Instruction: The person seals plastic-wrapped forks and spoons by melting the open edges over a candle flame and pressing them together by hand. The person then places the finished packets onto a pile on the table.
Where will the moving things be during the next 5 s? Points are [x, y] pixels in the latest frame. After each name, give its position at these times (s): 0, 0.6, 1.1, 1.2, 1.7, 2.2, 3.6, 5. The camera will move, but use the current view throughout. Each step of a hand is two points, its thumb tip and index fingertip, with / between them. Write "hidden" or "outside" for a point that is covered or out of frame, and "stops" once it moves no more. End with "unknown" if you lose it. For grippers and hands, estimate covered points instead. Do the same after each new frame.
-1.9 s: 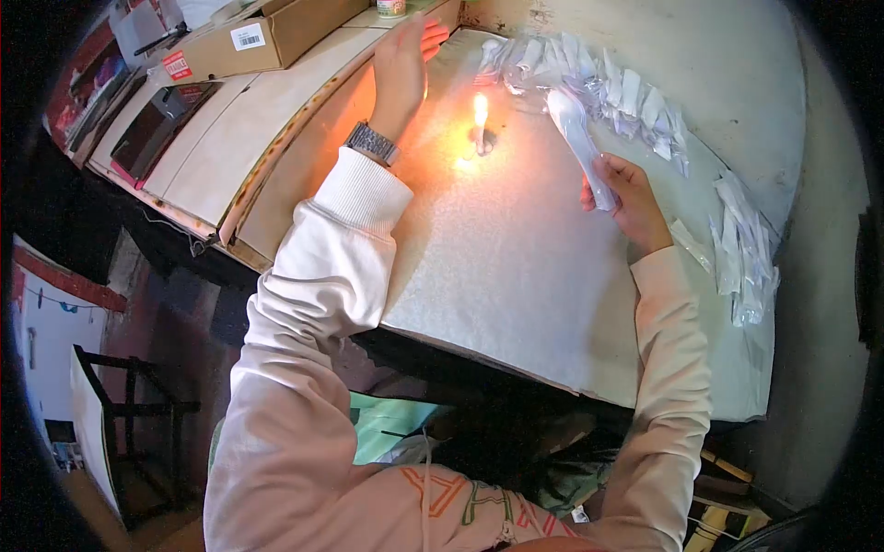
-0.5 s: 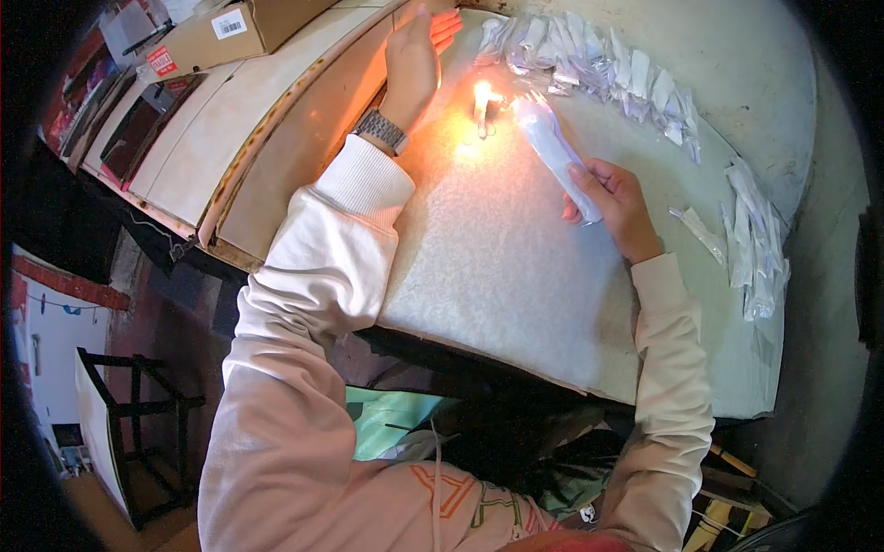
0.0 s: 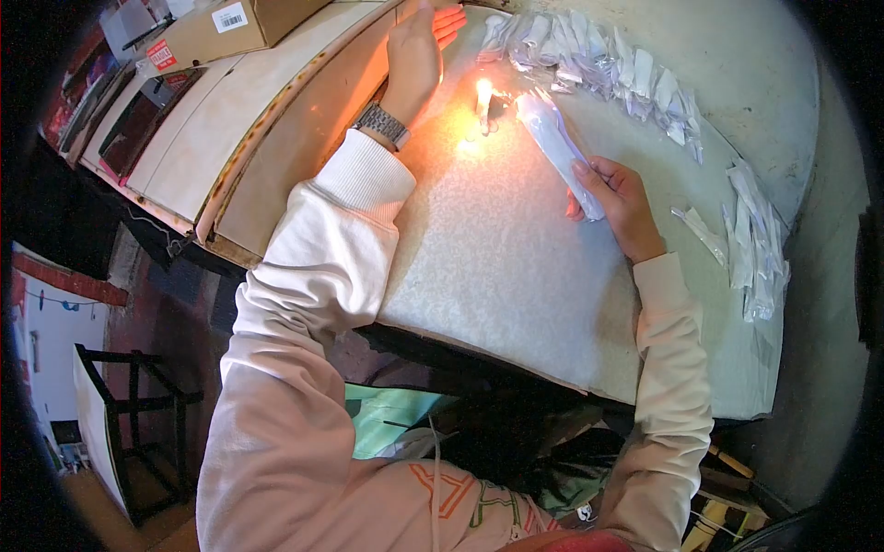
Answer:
plastic-wrapped white fork and spoon packet: [559, 153] [554, 155] [551, 159] [550, 160] [547, 166] [548, 170] [546, 159] [550, 153]

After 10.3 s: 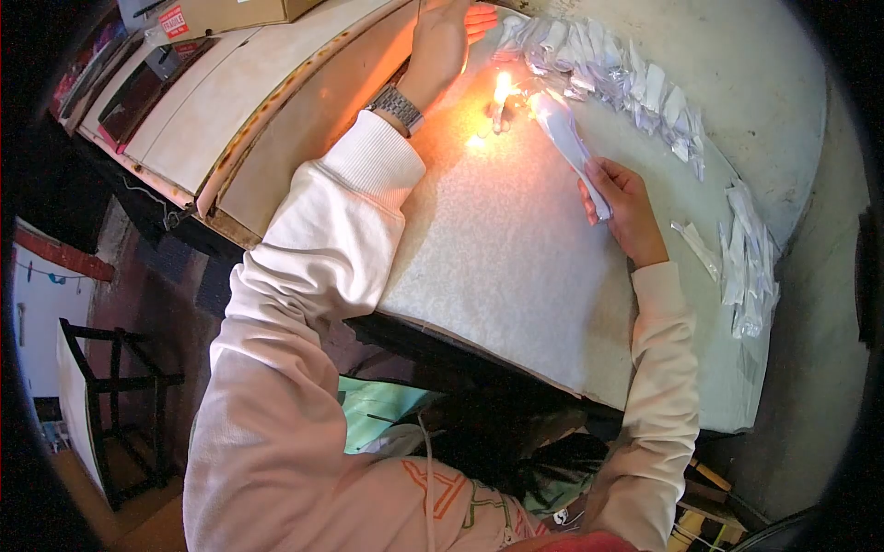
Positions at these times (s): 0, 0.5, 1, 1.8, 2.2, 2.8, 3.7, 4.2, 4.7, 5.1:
plastic-wrapped white fork and spoon packet: [570, 149] [566, 152] [560, 160] [560, 159] [558, 161] [563, 156] [556, 160] [552, 164] stops
right hand: [589, 164]/[582, 181] [585, 165]/[574, 180] [581, 171]/[574, 187] [582, 171]/[572, 184] [580, 172]/[569, 183] [582, 169]/[573, 183] [578, 173]/[565, 183] stops

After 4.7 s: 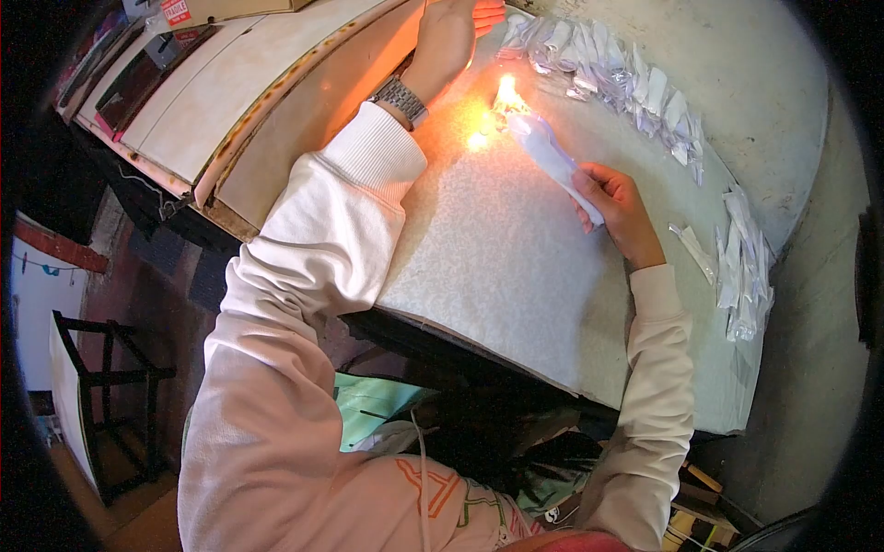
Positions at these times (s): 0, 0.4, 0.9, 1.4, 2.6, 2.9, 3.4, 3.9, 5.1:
plastic-wrapped white fork and spoon packet: [555, 163] [553, 165] [555, 161] [555, 162] [569, 149] stops

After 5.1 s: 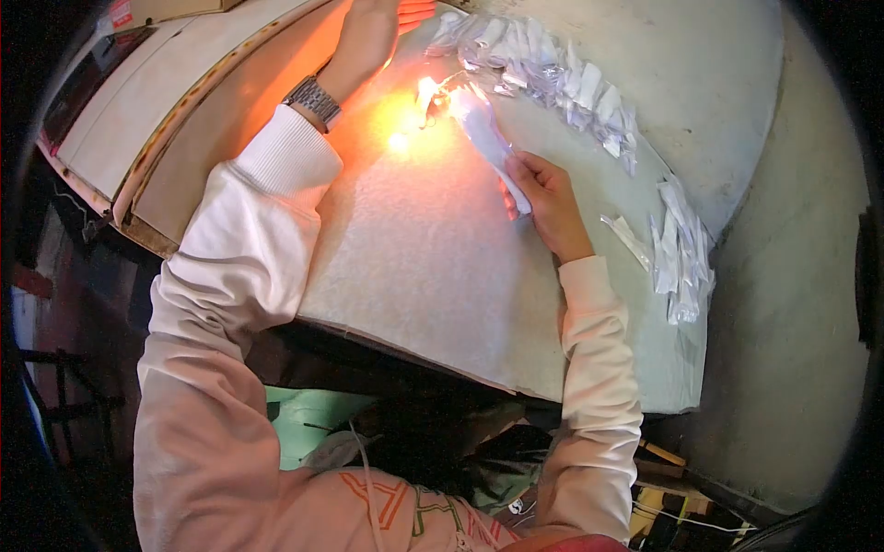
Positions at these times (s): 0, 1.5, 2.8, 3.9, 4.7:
plastic-wrapped white fork and spoon packet: [490, 146] [580, 165] [550, 205] [540, 191] [660, 154]
left hand: outside/[421, 0] [575, 181]/[582, 133] [581, 175]/[592, 142] [573, 142]/[583, 104] unknown
right hand: [510, 160]/[497, 172] [545, 200]/[533, 193] [492, 248]/[494, 232] [498, 241]/[493, 215] [626, 186]/[623, 167]

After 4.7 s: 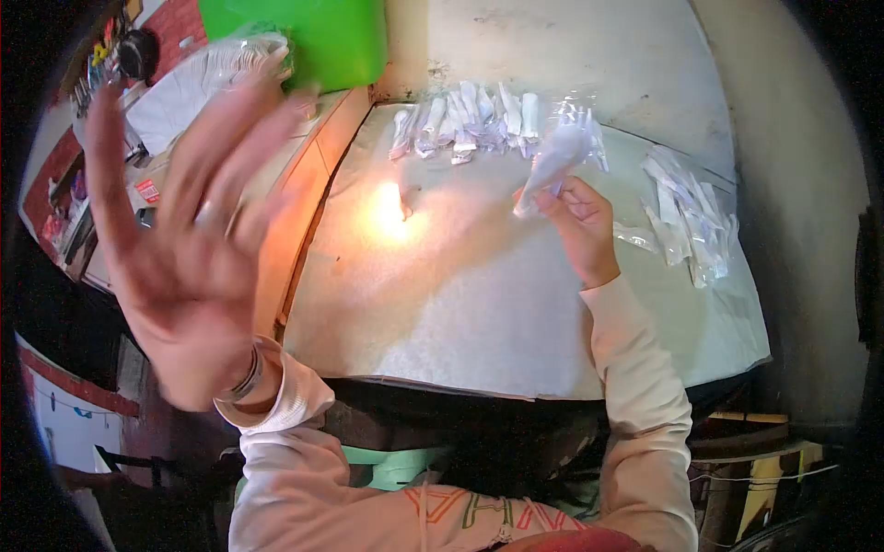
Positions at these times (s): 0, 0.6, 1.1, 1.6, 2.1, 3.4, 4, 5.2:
plastic-wrapped white fork and spoon packet: [557, 156] [545, 158] [535, 174] [520, 178] [473, 225] [446, 226] [439, 232] [438, 231]
left hand: [239, 221]/[177, 132] [468, 139]/[405, 75] [512, 139]/[459, 58] [370, 86]/[352, 57] [325, 127]/[323, 116] [303, 122]/[327, 127] [293, 121]/[318, 122] [293, 120]/[316, 120]
right hand: [539, 199]/[533, 185] [532, 206]/[531, 201] [521, 221]/[517, 207] [515, 224]/[511, 208] [490, 250]/[486, 234] [460, 246]/[459, 228] [452, 249]/[454, 230] [451, 246]/[452, 228]

